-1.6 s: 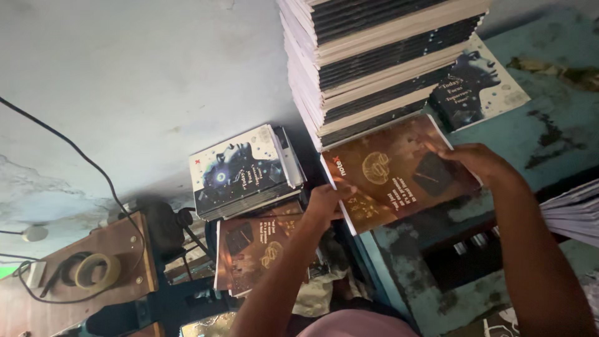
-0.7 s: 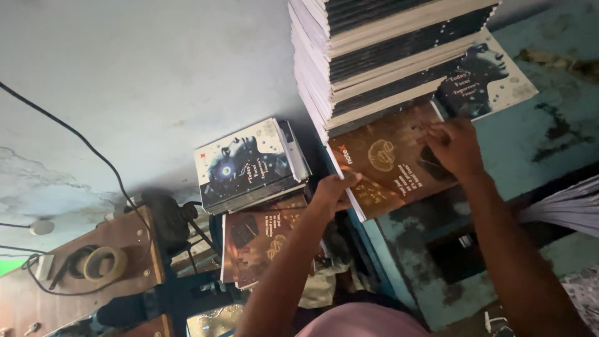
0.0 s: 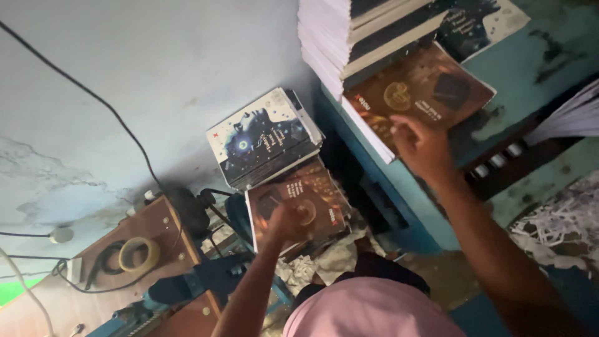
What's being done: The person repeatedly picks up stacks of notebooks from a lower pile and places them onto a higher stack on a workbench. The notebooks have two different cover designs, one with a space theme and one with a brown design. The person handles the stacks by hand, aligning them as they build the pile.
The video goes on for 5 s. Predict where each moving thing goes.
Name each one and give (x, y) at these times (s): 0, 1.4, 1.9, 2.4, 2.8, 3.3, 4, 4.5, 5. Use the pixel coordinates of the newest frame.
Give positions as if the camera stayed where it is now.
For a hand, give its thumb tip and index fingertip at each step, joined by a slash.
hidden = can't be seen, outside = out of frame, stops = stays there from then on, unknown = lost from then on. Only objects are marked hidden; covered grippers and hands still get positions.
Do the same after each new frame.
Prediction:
stack of brown notebooks: (296, 208) (296, 208) (289, 209) (292, 198) (293, 200) (306, 205) (311, 214) (293, 218) (356, 141)
left hand: (309, 222)/(302, 206) (307, 228)/(304, 216) (260, 228)/(254, 221) (256, 219)/(263, 223) (267, 225)/(269, 225) (304, 240)/(308, 237) (254, 234)/(279, 239) (264, 211)/(277, 210) (313, 154)/(304, 146)
right hand: (397, 129)/(394, 117) (340, 214)/(339, 215) (326, 205)/(327, 200) (323, 190)/(323, 204) (315, 198)/(321, 206) (327, 211)/(325, 210) (321, 216)/(326, 212) (305, 224)/(309, 207) (388, 160)/(395, 125)

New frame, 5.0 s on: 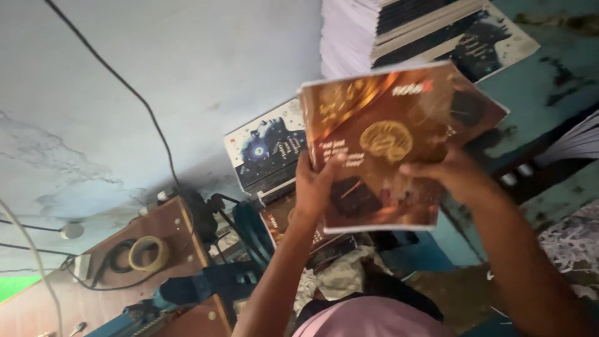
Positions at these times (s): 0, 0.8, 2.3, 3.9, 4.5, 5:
stack of brown notebooks: (379, 150) (476, 83) (476, 77) (472, 82) (483, 79) (502, 75)
left hand: (339, 159)/(328, 153) (445, 102)/(412, 85) (449, 98)/(411, 69) (496, 61)/(489, 20) (504, 58)/(512, 3) outside
right hand: (408, 170)/(415, 138) (485, 101)/(486, 69) (481, 83)/(493, 54) (477, 87)/(481, 66) (505, 104)/(506, 59) (524, 104)/(519, 82)

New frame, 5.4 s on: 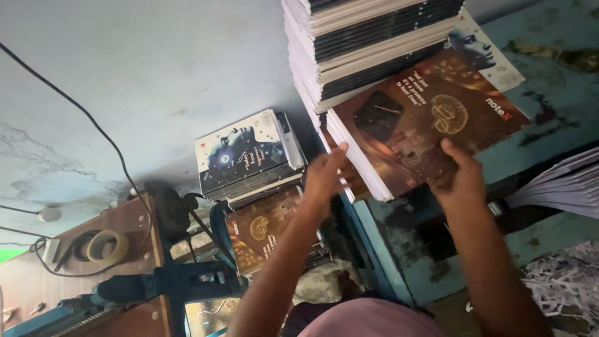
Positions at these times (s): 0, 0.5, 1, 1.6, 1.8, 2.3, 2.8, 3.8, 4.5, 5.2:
stack of brown notebooks: (426, 122) (409, 132) stops
stack of space-themed notebooks: (241, 154) (241, 154) (241, 154) (241, 154) (241, 154) (241, 154) (241, 154) (230, 161) (217, 190) (200, 193)
left hand: (345, 148)/(345, 161) (349, 156)/(352, 160) (347, 154)/(350, 157) (329, 154)/(337, 160) (292, 156)/(299, 159) (241, 194)/(244, 197) (211, 195)/(216, 201) (210, 189)/(217, 189) (194, 208)/(209, 212) (181, 235)/(185, 209)
right hand: (446, 144)/(448, 133) (418, 151)/(420, 143) (427, 154)/(424, 164) (436, 152)/(423, 175) (431, 155)/(419, 172) (352, 195)/(369, 215) (295, 188)/(296, 198) (284, 160)/(291, 166) (263, 188)/(267, 192) (272, 209)/(277, 179)

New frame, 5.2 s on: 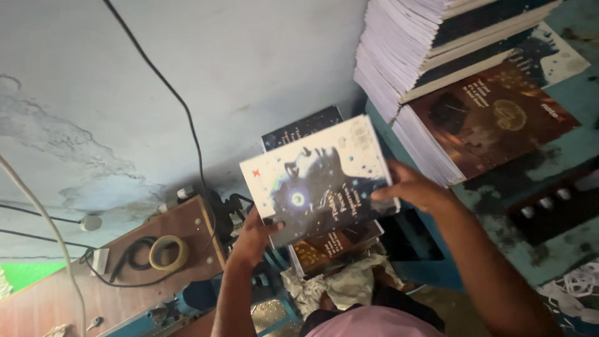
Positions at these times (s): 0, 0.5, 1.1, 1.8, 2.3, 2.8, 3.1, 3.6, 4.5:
stack of space-themed notebooks: (318, 180) (429, 119) (518, 111) (504, 115) (508, 114) (538, 91) (521, 108) (507, 115) (506, 113)
left hand: (282, 227)/(277, 202) (365, 173)/(355, 130) (452, 143)/(437, 108) (459, 138)/(438, 105) (457, 135)/(442, 113) (505, 116)/(483, 123) (489, 125)/(472, 137) (479, 132)/(462, 144) (473, 133)/(457, 148)
right hand: (377, 197)/(371, 167) (488, 147)/(486, 95) (566, 121)/(565, 86) (551, 119)/(543, 93) (558, 115)/(558, 95) outside (587, 91)/(589, 92) (568, 96)/(564, 97) (505, 107)/(511, 75)

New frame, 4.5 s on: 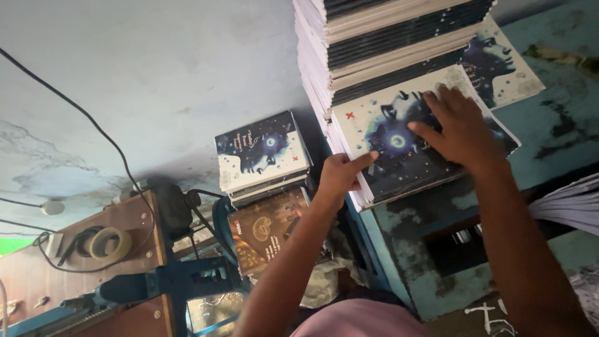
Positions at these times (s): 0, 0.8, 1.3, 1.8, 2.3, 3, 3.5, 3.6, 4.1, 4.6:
stack of space-themed notebooks: (262, 152) (262, 152) (262, 152) (268, 148) (272, 149) (273, 161) (269, 174) (269, 174) (263, 186) (265, 174)
left hand: (372, 156)/(364, 168) (243, 170)/(251, 173) (221, 178)/(227, 180) (217, 176)/(227, 181) (224, 171)/(229, 182) (236, 195)/(242, 193) (249, 213)/(252, 219) (248, 212)/(250, 219) (202, 193)/(208, 203) (203, 177)/(217, 170)
right hand: (414, 129)/(429, 95) (411, 113)/(419, 98) (272, 167)/(272, 162) (280, 168)/(292, 175) (277, 171)/(287, 183) (274, 175)/(278, 182) (265, 184)/(265, 181) (263, 184)/(265, 183) (258, 197)/(266, 187) (253, 202)/(266, 175)

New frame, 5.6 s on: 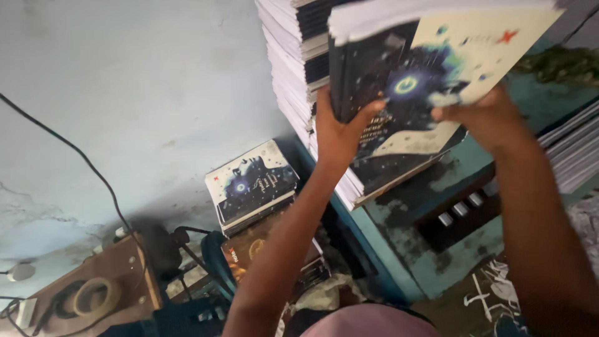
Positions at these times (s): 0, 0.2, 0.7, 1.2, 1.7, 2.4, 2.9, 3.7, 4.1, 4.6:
stack of space-themed notebooks: (421, 84) (419, 86) (419, 89) (418, 91) (438, 68) (426, 108) (412, 113) (408, 112) (410, 113) (403, 113)
left hand: (381, 104)/(347, 83) (378, 113)/(343, 94) (365, 104)/(343, 90) (367, 104)/(343, 97) (389, 42)/(365, 45) (414, 26)/(384, 49) (372, 51)/(366, 55) (369, 125)/(363, 113) (354, 129)/(336, 105) (350, 137)/(324, 136)
right hand: (436, 112)/(442, 74) (433, 118)/(437, 80) (436, 101)/(444, 70) (433, 101)/(440, 75) (455, 85)/(471, 62) (445, 136)/(444, 118) (432, 134)/(431, 121) (439, 123)/(436, 146) (460, 118)/(461, 149) (428, 130)/(433, 118)

